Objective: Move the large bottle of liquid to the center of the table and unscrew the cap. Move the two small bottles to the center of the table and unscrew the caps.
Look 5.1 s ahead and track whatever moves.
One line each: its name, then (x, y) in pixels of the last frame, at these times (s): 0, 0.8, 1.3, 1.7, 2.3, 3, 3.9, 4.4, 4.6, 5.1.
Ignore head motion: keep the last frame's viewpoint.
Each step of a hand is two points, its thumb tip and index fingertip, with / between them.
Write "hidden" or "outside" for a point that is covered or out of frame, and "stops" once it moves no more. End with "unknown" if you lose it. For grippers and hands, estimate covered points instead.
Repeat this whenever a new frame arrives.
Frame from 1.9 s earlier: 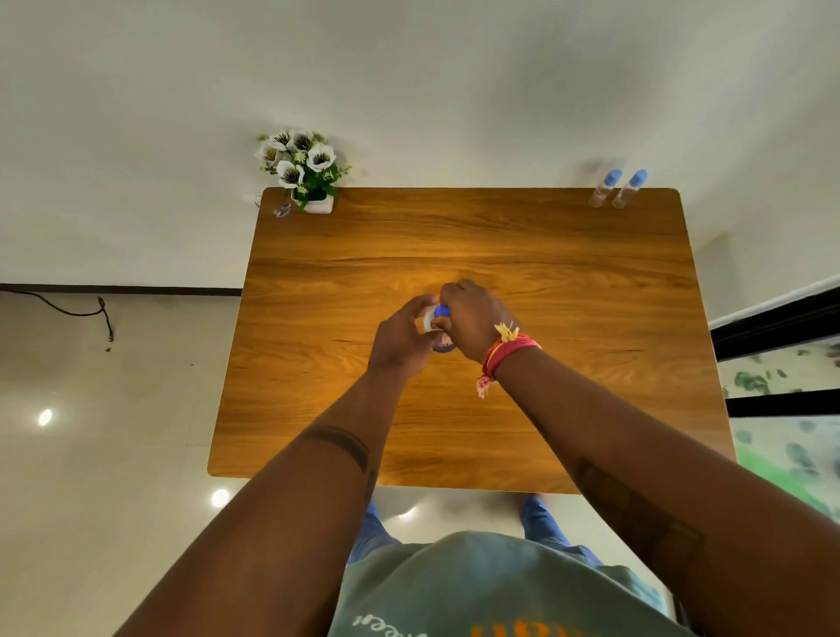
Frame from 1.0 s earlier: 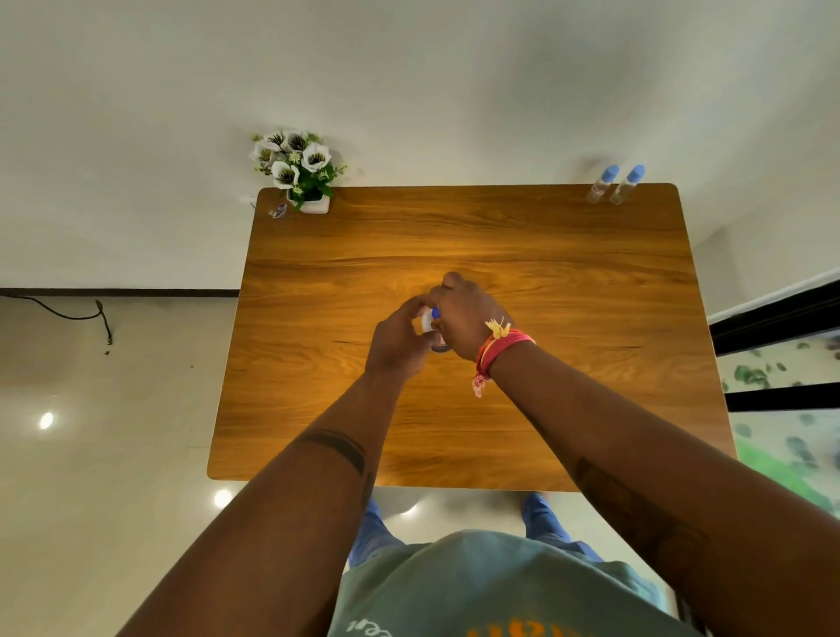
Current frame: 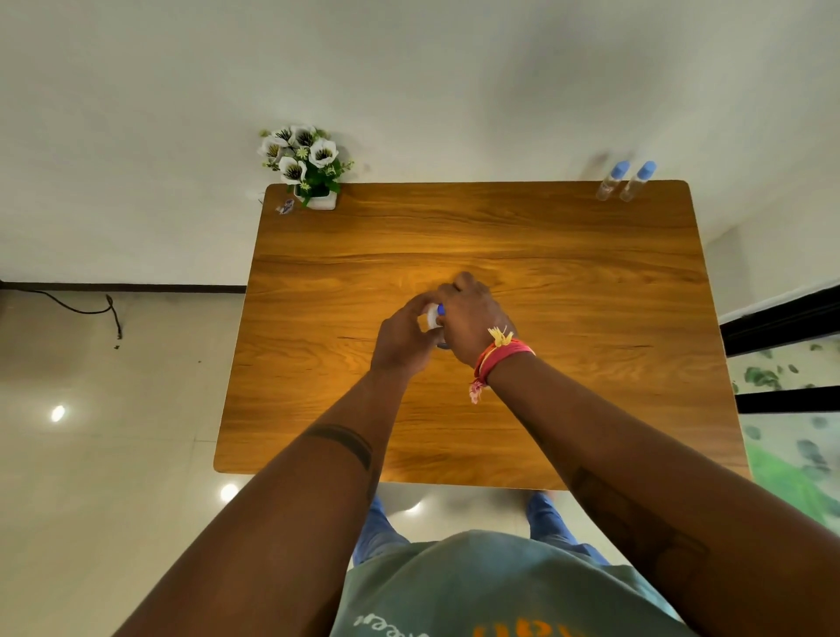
large clear plastic bottle: (434, 322) (438, 325) (437, 324) (440, 325) (447, 322) (446, 317) (451, 316) (461, 321) stops
dark blue bottle cap: (441, 310) (444, 309) (444, 309) (449, 309) (481, 300) (465, 302) stops
left hand: (445, 328)/(441, 295) (447, 332)/(442, 298) (444, 326)/(438, 294) (448, 331)/(440, 298) (453, 330)/(441, 293) (453, 330)/(440, 291) (466, 330)/(440, 289) (545, 246)/(526, 214) (589, 219)/(576, 196) (612, 202)/(602, 189)
right hand: (446, 323)/(440, 297) (448, 318)/(447, 300) (438, 321)/(442, 293) (450, 325)/(440, 304) (480, 308)/(477, 290) (471, 314)/(466, 298) (490, 319)/(488, 298) (545, 267)/(551, 253) (597, 244)/(605, 236) (648, 205)/(663, 200)

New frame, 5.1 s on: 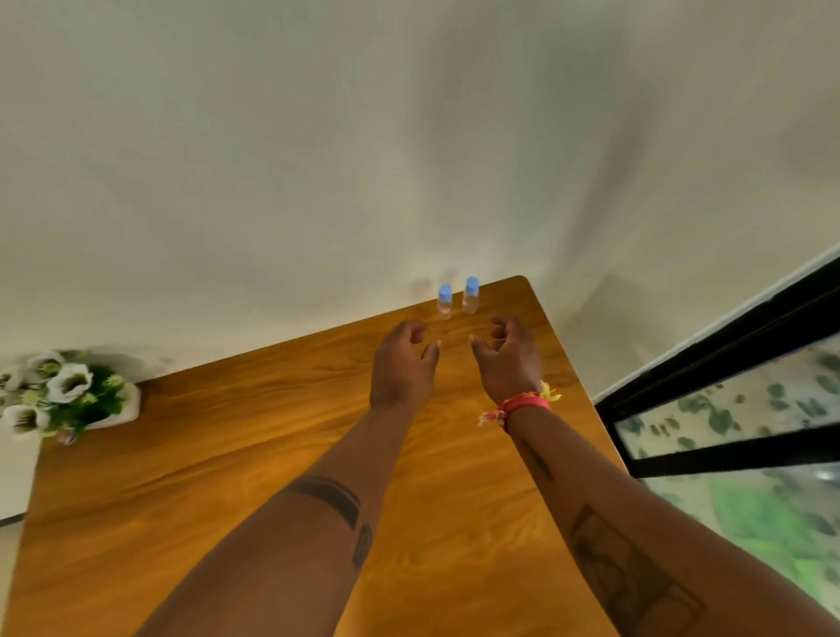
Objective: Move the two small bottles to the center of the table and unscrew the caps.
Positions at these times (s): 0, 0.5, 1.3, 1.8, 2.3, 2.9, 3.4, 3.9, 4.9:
small clear travel bottle: (445, 306) (444, 306) (367, 526) (361, 568) stops
small light blue cap: (445, 292) (444, 291) (365, 512) (360, 551) (354, 563) stops
small clear travel bottle: (470, 302) (470, 301) (411, 516) (410, 545) (401, 579) (336, 562) (322, 565) (319, 556) (330, 551)
small light blue cap: (471, 285) (472, 284) (406, 505) (404, 537) (390, 574) (300, 577) (275, 594) (264, 585) (283, 573)
left hand: (437, 340)/(424, 325) (450, 308)/(436, 288) (375, 530)/(361, 506) (360, 572)/(354, 538) outside/(309, 568) (296, 609)/(301, 562) (314, 606)/(272, 533) (298, 580)/(265, 565) (291, 591)/(278, 536)
right hand: (474, 333)/(491, 320) (466, 303)/(474, 279) (401, 526)/(405, 499) (397, 555)/(405, 534) (388, 601)/(392, 573) (319, 602)/(325, 563) (300, 598)/(310, 556) (301, 588)/(304, 556) (302, 580)/(307, 530)

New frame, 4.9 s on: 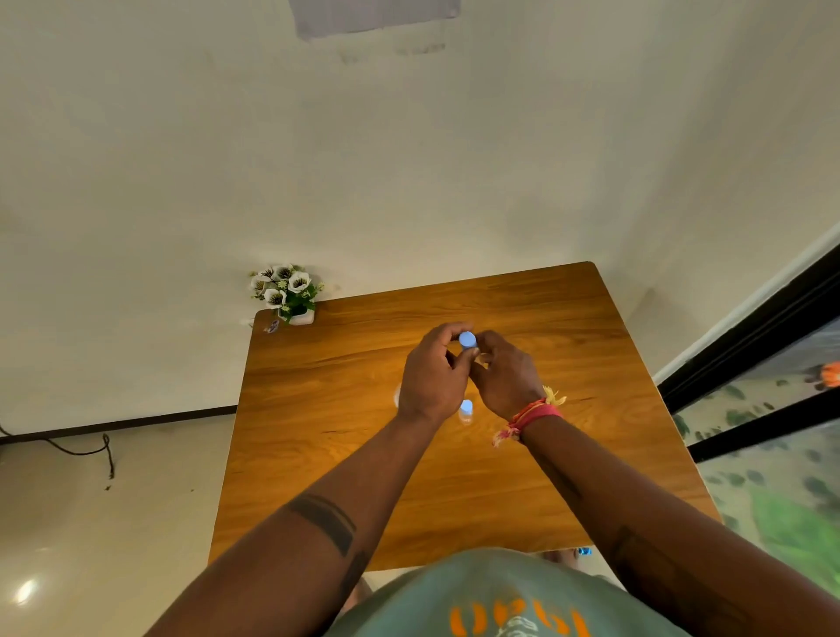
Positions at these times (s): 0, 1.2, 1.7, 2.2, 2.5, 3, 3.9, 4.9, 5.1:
small clear travel bottle: (466, 416) (466, 416) (466, 416) (466, 416) (462, 421) (466, 424) (457, 356) stops
small light blue cap: (466, 407) (466, 407) (466, 407) (466, 407) (463, 412) (465, 415) (446, 339) (436, 334) (435, 334)
small clear travel bottle: (476, 357) (488, 401) stops
small light blue cap: (467, 340) (451, 438) stops
left hand: (473, 346)/(467, 323) (455, 439)/(448, 429) (459, 439)/(441, 419) (457, 432)/(452, 409) (454, 429)/(450, 408) (460, 433)/(457, 407) (447, 345)/(450, 325) (442, 331)/(440, 312) (451, 325)/(436, 330)
right hand: (467, 360)/(469, 339) (486, 408)/(482, 394) (489, 435)/(502, 401) (464, 425)/(474, 404) (462, 424)/(469, 410) (464, 426)/(469, 413) (451, 365)/(450, 343) stops

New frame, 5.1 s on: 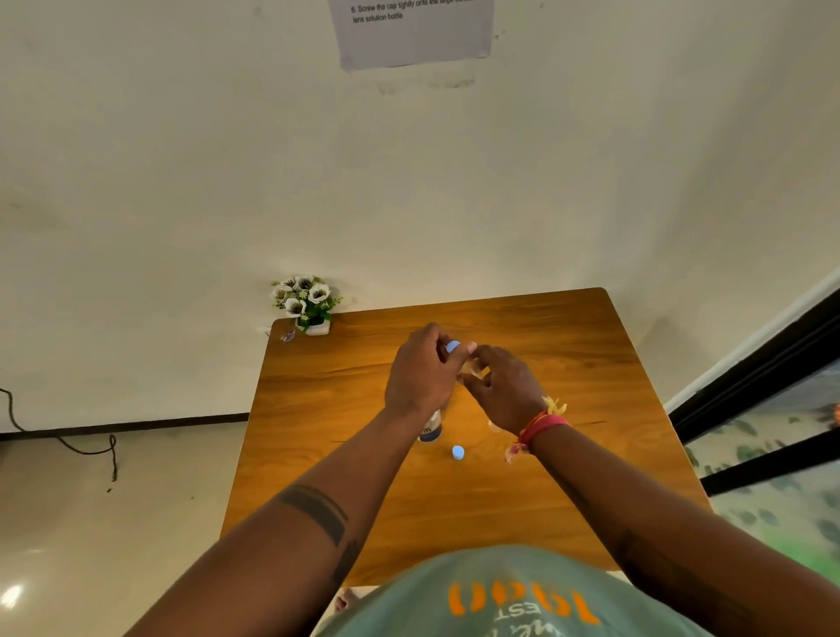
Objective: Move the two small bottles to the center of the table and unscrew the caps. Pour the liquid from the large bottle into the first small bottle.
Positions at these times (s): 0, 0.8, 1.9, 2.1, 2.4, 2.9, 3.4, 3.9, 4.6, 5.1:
large clear plastic bottle: (430, 424) (430, 424) (430, 424) (430, 424) (430, 424) (430, 424) (430, 424) (424, 414) (525, 394) (535, 440)
small clear travel bottle: (470, 365) (486, 387) (483, 451) stops
small light blue cap: (454, 347) (454, 365) (441, 465) stops
left hand: (470, 339)/(454, 342) (465, 366)/(452, 365) (444, 467)/(437, 458) (451, 460)/(440, 451) (460, 459)/(438, 448) (436, 458)/(421, 455) (396, 429)/(393, 408) (399, 421)/(405, 399) (470, 439)/(466, 413) (492, 454)/(479, 426)
right hand: (462, 376)/(468, 354) (482, 399)/(484, 380) (483, 461)/(481, 446) (484, 452)/(482, 440) (486, 461)/(492, 437) (478, 461)/(492, 449) (427, 433)/(445, 397) (410, 422)/(427, 397) (503, 401)/(533, 373) (515, 449)/(541, 419)

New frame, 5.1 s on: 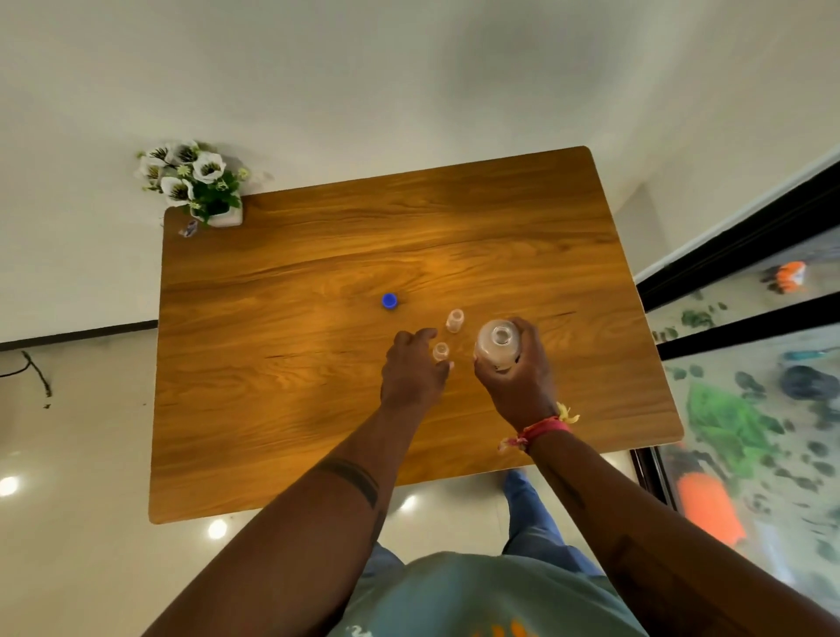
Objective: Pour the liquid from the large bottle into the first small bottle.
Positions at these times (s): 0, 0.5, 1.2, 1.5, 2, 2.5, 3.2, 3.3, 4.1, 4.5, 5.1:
large clear plastic bottle: (497, 344) (499, 337) (455, 31) outside outside outside outside outside outside outside outside
small clear travel bottle: (441, 353) (428, 343) (356, 80) outside outside outside outside outside outside outside outside
left hand: (450, 361)/(434, 330) (438, 347)/(428, 331) (381, 93)/(361, 60) (373, 13)/outside outside (371, 16)/outside outside outside outside outside outside
right hand: (475, 361)/(505, 323) (477, 359)/(506, 309) (434, 105)/outside (434, 44)/outside (449, 23)/outside (455, 28)/outside outside outside outside outside outside

